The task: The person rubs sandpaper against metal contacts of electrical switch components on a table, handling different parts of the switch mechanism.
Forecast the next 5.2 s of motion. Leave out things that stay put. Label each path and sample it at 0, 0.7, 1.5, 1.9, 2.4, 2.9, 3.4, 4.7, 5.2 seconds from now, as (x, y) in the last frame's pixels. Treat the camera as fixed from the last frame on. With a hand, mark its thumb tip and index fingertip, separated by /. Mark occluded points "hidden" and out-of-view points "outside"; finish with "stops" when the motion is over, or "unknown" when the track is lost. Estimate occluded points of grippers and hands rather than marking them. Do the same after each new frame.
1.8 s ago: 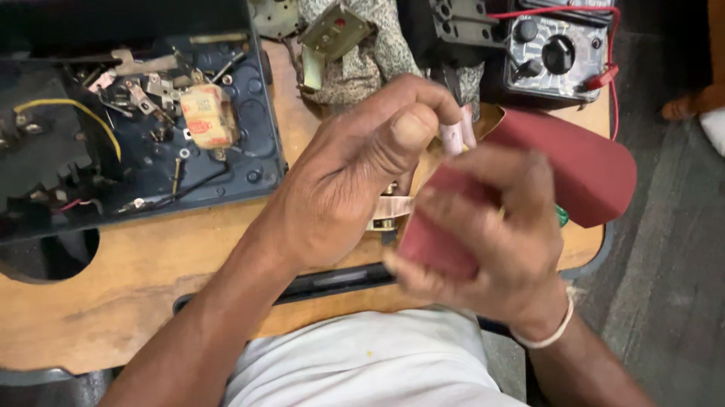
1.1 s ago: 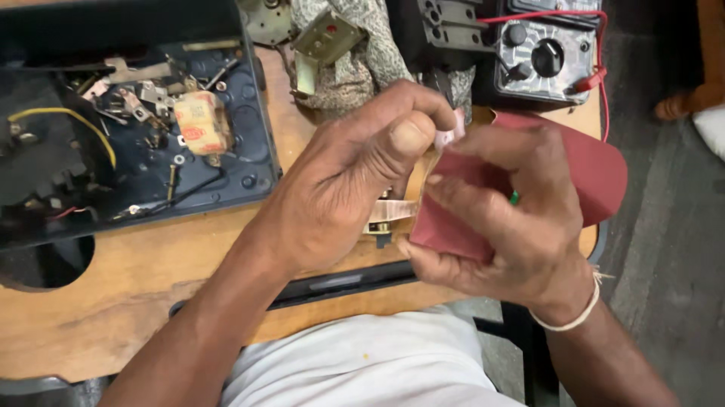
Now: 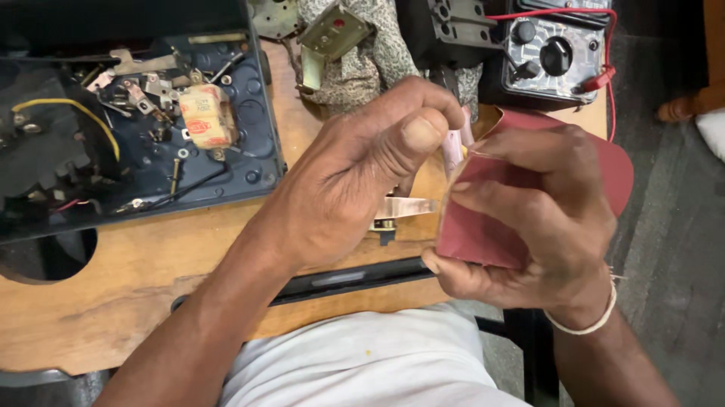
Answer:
small folded piece of red sandpaper: (481, 217) (467, 224) (466, 205) (467, 214) (465, 218) (463, 220) (505, 214) (464, 229) (462, 202)
left hand: (422, 130)/(460, 132) (425, 134)/(458, 131) (427, 137)/(455, 134) (435, 141)/(464, 128) (436, 133)/(465, 126) (437, 136)/(468, 119) (431, 129)/(466, 121) (431, 136)/(465, 125) (427, 140)/(455, 131)
right hand: (416, 255)/(466, 190) (411, 258)/(439, 203) (416, 246)/(445, 187) (417, 250)/(443, 195) (416, 239)/(438, 191) (410, 250)/(435, 200) (434, 243)/(492, 182) (407, 253)/(437, 198) (421, 226)/(445, 183)

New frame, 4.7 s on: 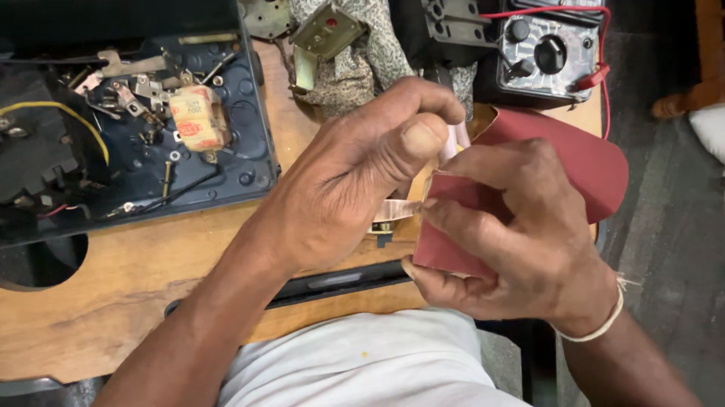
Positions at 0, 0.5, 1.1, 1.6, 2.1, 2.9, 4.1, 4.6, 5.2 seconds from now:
small folded piece of red sandpaper: (460, 228) (458, 201) (473, 205) (468, 205) (462, 216) (458, 228) (461, 214) (455, 213) (450, 231)
left hand: (419, 136)/(458, 123) (418, 141)/(449, 129) (432, 138)/(459, 131) (436, 140)/(467, 126) (439, 140)/(464, 130) (430, 145)/(461, 128) (425, 135)/(462, 120) (423, 135)/(459, 121) (434, 130)/(463, 125)
right hand: (403, 253)/(432, 198) (417, 226)/(440, 182) (419, 240)/(454, 194) (413, 235)/(446, 186) (421, 226)/(440, 188) (417, 248)/(440, 213) (411, 241)/(443, 200) (411, 227)/(430, 194) (402, 251)/(433, 219)

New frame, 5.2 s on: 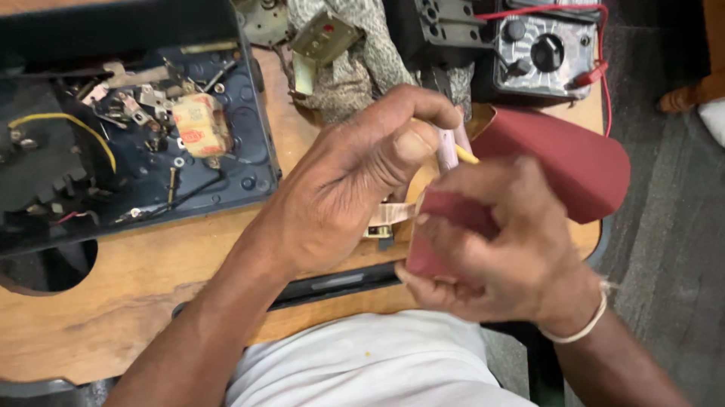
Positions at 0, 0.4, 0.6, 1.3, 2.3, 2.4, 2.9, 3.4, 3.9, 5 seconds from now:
small folded piece of red sandpaper: (447, 235) (504, 223) (479, 229) (449, 229) (442, 230) (454, 207) (448, 211) (445, 210) (443, 213) (449, 210)
left hand: (421, 141)/(456, 132) (417, 144)/(449, 129) (418, 145)/(449, 130) (416, 137)/(447, 127) (411, 147)/(447, 126) (408, 158)/(446, 131) (422, 144)/(452, 129) (407, 148)/(453, 124) (388, 157)/(447, 121) (404, 158)/(454, 125)
right hand: (401, 255)/(430, 224) (429, 260)/(474, 210) (418, 262)/(454, 209) (404, 251)/(425, 200) (394, 251)/(420, 209) (400, 237)/(424, 197) (395, 238)/(415, 197) (385, 240)/(422, 200) (401, 235)/(412, 197) (388, 246)/(447, 218)

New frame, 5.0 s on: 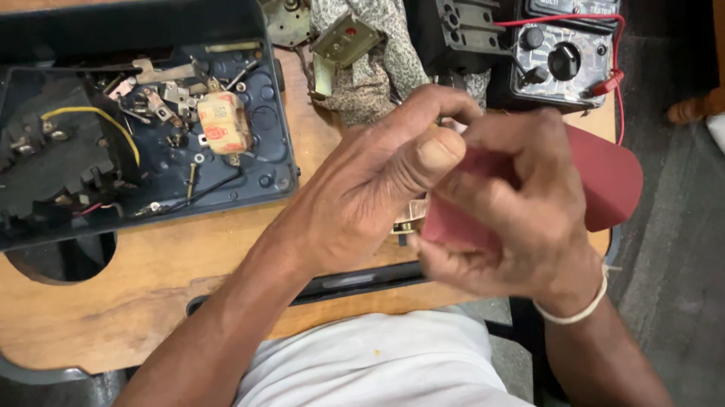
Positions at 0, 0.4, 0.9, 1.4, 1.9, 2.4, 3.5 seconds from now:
small folded piece of red sandpaper: (467, 206) (440, 236) (452, 218) (451, 217) (434, 249) (441, 234) (436, 248)
switch part with copper contact strip: (408, 216) (394, 228) (401, 222) (402, 224) hidden hidden hidden
left hand: (441, 147)/(477, 119) (429, 149)/(469, 116) (434, 144)/(473, 122) (440, 150)/(468, 124) (427, 156)/(471, 113) (421, 154)/(477, 105) (430, 144)/(472, 116)
right hand: (402, 240)/(465, 213) (394, 251)/(424, 221) (403, 245)/(429, 203) (404, 239)/(426, 206) (387, 263)/(416, 231) (406, 256)/(445, 234) (391, 254)/(424, 234)

